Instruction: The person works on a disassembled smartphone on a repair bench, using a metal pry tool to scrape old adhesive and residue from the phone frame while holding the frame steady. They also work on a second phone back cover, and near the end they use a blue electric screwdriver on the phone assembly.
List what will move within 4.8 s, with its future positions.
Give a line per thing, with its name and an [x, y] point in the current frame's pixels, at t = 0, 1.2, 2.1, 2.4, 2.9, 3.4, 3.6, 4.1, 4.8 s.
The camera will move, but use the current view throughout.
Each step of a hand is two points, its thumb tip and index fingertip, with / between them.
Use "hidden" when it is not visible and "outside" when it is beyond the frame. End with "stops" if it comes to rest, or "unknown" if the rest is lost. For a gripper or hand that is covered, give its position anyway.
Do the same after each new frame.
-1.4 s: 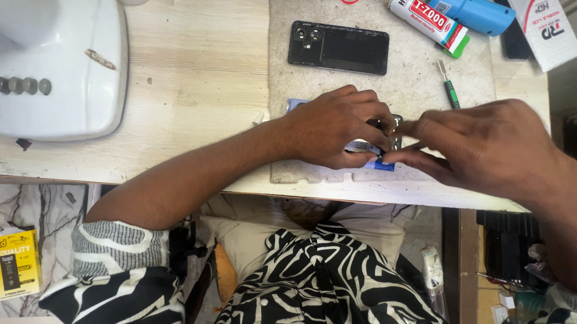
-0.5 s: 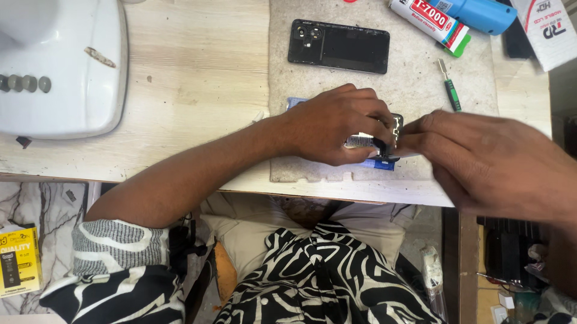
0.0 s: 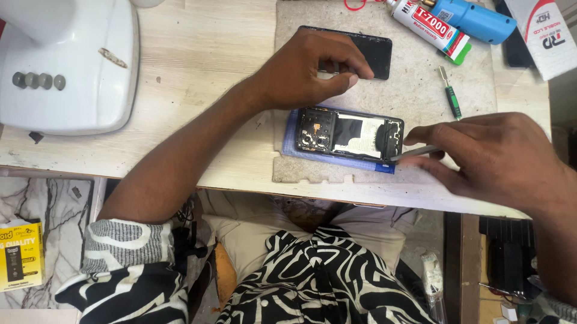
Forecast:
slim silver screwdriver: [424, 150] [441, 168] [427, 168] [420, 143] [366, 109] [368, 113] [368, 113] [349, 126] [348, 127]
left hand: [351, 82]/[366, 76] [374, 158]/[366, 148] [315, 108]/[302, 106] [314, 100]/[309, 97] [317, 120]/[314, 111] [311, 118]/[312, 111] [313, 118]/[313, 111] [317, 119]/[315, 113] [319, 119]/[317, 111]
right hand: [412, 174]/[416, 141] [441, 171]/[450, 156] [430, 171]/[436, 155] [416, 150]/[424, 125] [368, 114]/[373, 92] [365, 118]/[370, 96] [369, 116]/[372, 96] [351, 135]/[352, 115] [350, 134]/[350, 116]

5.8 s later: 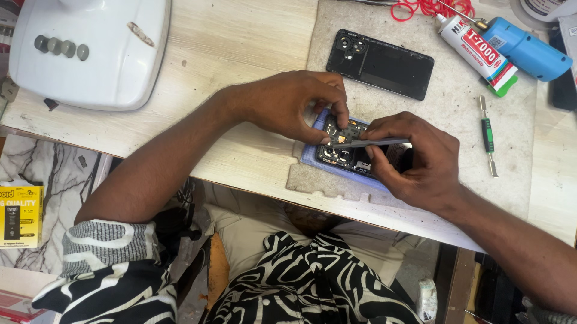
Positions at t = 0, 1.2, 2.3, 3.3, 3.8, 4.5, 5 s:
slim silver screwdriver: [370, 143] [368, 142] [334, 135] hidden hidden hidden [437, 53]
left hand: [322, 146]/[337, 126] [321, 143]/[340, 125] [327, 138]/[347, 111] [334, 108]/[335, 96] [330, 80]/[334, 78] [326, 77]/[331, 75] [319, 64]/[323, 61]
right hand: [369, 149]/[374, 133] [367, 149]/[373, 134] [348, 144]/[333, 117] [328, 149]/[315, 114] [320, 158]/[289, 103] [322, 145]/[312, 113] [427, 45]/[442, 21]

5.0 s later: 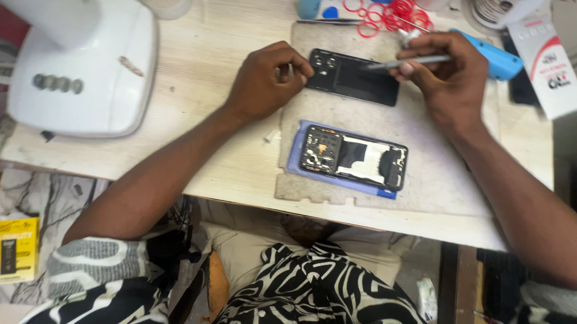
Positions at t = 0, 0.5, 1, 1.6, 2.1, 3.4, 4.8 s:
slim silver screwdriver: [408, 62] [391, 67] [388, 69] [397, 67] [401, 65] [434, 179] [435, 179]
left hand: [302, 80]/[305, 77] [302, 89]/[305, 85] [302, 90]/[305, 86] [302, 90]/[306, 86] [302, 90]/[306, 87] [359, 169]/[369, 164] [358, 170]/[376, 167]
right hand: [399, 56]/[409, 34] [381, 64]/[389, 46] [376, 65]/[383, 49] [388, 62]/[395, 45] [394, 62]/[403, 42] [434, 181]/[445, 176] [436, 178]/[444, 172]

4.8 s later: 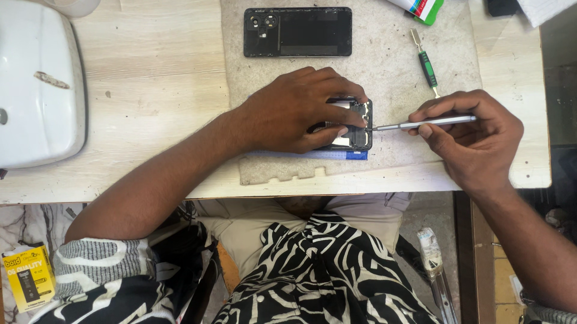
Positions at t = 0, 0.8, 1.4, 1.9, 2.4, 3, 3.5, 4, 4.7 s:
slim silver screwdriver: [424, 123] [424, 126] [422, 128] [383, 115] [381, 120] [404, 111] [393, 115] [409, 91] [333, 56]
left hand: [340, 132]/[358, 124] [339, 131]/[362, 125] [341, 131]/[361, 125] [342, 111]/[357, 102] [325, 98]/[354, 88] [326, 79]/[352, 82] [293, 39]/[312, 36] outside/[234, 3] [251, 3]/[266, 4]
right hand: [424, 122]/[432, 113] [425, 125]/[433, 119] [414, 138]/[418, 126] [391, 135]/[381, 97] [392, 130]/[372, 102] [402, 137]/[395, 100] [392, 150]/[366, 94] [398, 105]/[389, 93] [330, 62]/[329, 49]

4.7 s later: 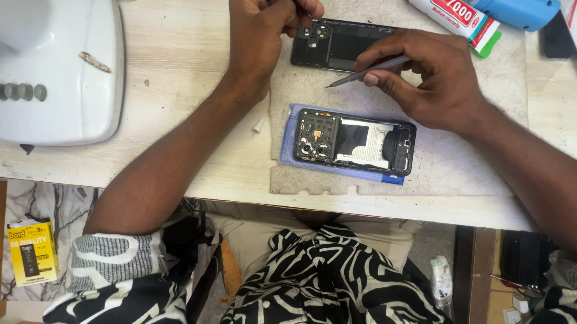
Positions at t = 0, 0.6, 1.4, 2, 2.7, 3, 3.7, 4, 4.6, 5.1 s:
slim silver screwdriver: [370, 71] [465, 123] [463, 126] [467, 128] [468, 135] [415, 144] [452, 117] [468, 106] [430, 89] [454, 61]
left hand: [295, 7]/[309, 11] [368, 139]/[385, 136] [357, 155]/[366, 149] [356, 156]/[366, 149] [356, 156]/[368, 149] [359, 155]/[368, 149] [361, 149]/[369, 144] [348, 101]/[361, 101] [367, 122]/[366, 110] [289, 14]/[279, 14]
right hand: [365, 77]/[367, 64] [476, 102]/[479, 93] [468, 115]/[476, 102] [472, 119]/[486, 105] [461, 124]/[480, 110] [434, 154]/[416, 131] [415, 152]/[402, 108] [460, 119]/[444, 67] [433, 87]/[432, 48] [459, 57]/[463, 33]

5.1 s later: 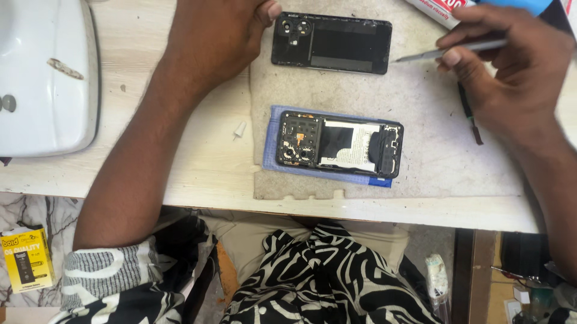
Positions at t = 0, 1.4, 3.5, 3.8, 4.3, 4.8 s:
slim silver screwdriver: [448, 52] [416, 61] [387, 45] [374, 98] [379, 102] [368, 106]
left hand: [274, 8]/[264, 8] [317, 51]/[311, 50] [284, 27]/[291, 24] [303, 108]/[301, 102] [299, 129]/[298, 119] [302, 136]/[300, 121]
right hand: [452, 48]/[457, 22] [417, 66]/[417, 39] [391, 44]/[390, 18] [380, 98]/[374, 75] [381, 109]/[377, 91] [373, 109]/[367, 97]

